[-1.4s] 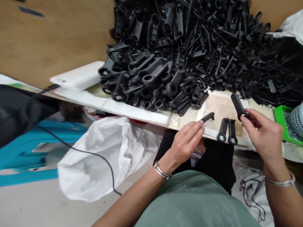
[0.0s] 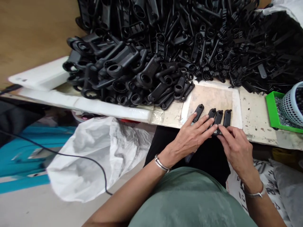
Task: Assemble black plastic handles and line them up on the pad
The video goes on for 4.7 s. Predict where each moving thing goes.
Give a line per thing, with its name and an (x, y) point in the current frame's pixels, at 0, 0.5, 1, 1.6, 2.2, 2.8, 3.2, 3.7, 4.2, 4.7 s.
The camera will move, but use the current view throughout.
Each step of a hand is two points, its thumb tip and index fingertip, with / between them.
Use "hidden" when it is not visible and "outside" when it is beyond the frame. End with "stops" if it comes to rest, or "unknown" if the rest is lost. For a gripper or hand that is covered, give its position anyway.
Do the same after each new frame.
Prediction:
black plastic handle: (197, 113) (191, 119) stops
black plastic handle: (211, 118) (202, 119) (203, 118) (203, 118) (203, 118) (204, 120) stops
black plastic handle: (218, 121) (214, 121) (211, 121) stops
black plastic handle: hidden hidden hidden hidden hidden (221, 86) (233, 123) stops
light blue basket of black beads: (294, 105) (294, 105) (294, 105) (294, 105) (294, 105) (294, 105) (294, 105) outside outside (213, 63)
left hand: (209, 136)/(216, 127) (208, 135)/(211, 124) (213, 136)/(210, 126) (208, 136)/(208, 127) (211, 137)/(211, 125) (207, 136)/(207, 128) (217, 138)/(222, 133) (212, 137)/(221, 134) (205, 136)/(206, 130) (203, 135)/(204, 128)
right hand: (220, 135)/(218, 127) (217, 134)/(215, 126) (222, 136)/(215, 130) (227, 138)/(217, 135) (202, 89)/(197, 85) (237, 74)/(234, 77) (238, 112)/(233, 112) (290, 107)/(300, 97) (299, 109)/(295, 104) (225, 98)/(217, 100)

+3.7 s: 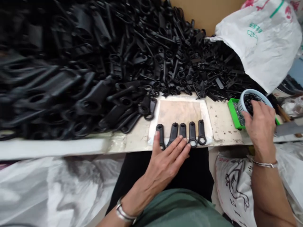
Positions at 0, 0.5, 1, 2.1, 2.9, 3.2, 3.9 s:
light blue basket of black beads: (255, 105) (251, 95) (147, 95) (167, 90) (219, 70) (242, 66) hidden
left hand: (181, 153)/(191, 147) (175, 152)/(175, 146) (173, 152)/(174, 144) (152, 142)/(155, 136) (155, 143)/(160, 137) (152, 142)/(157, 137) (150, 138)/(155, 131)
right hand: (242, 110)/(247, 101) (248, 111)/(244, 107) (188, 112)/(182, 114) (181, 90)/(181, 83) (237, 77)/(232, 78) (258, 66)/(254, 73) unknown

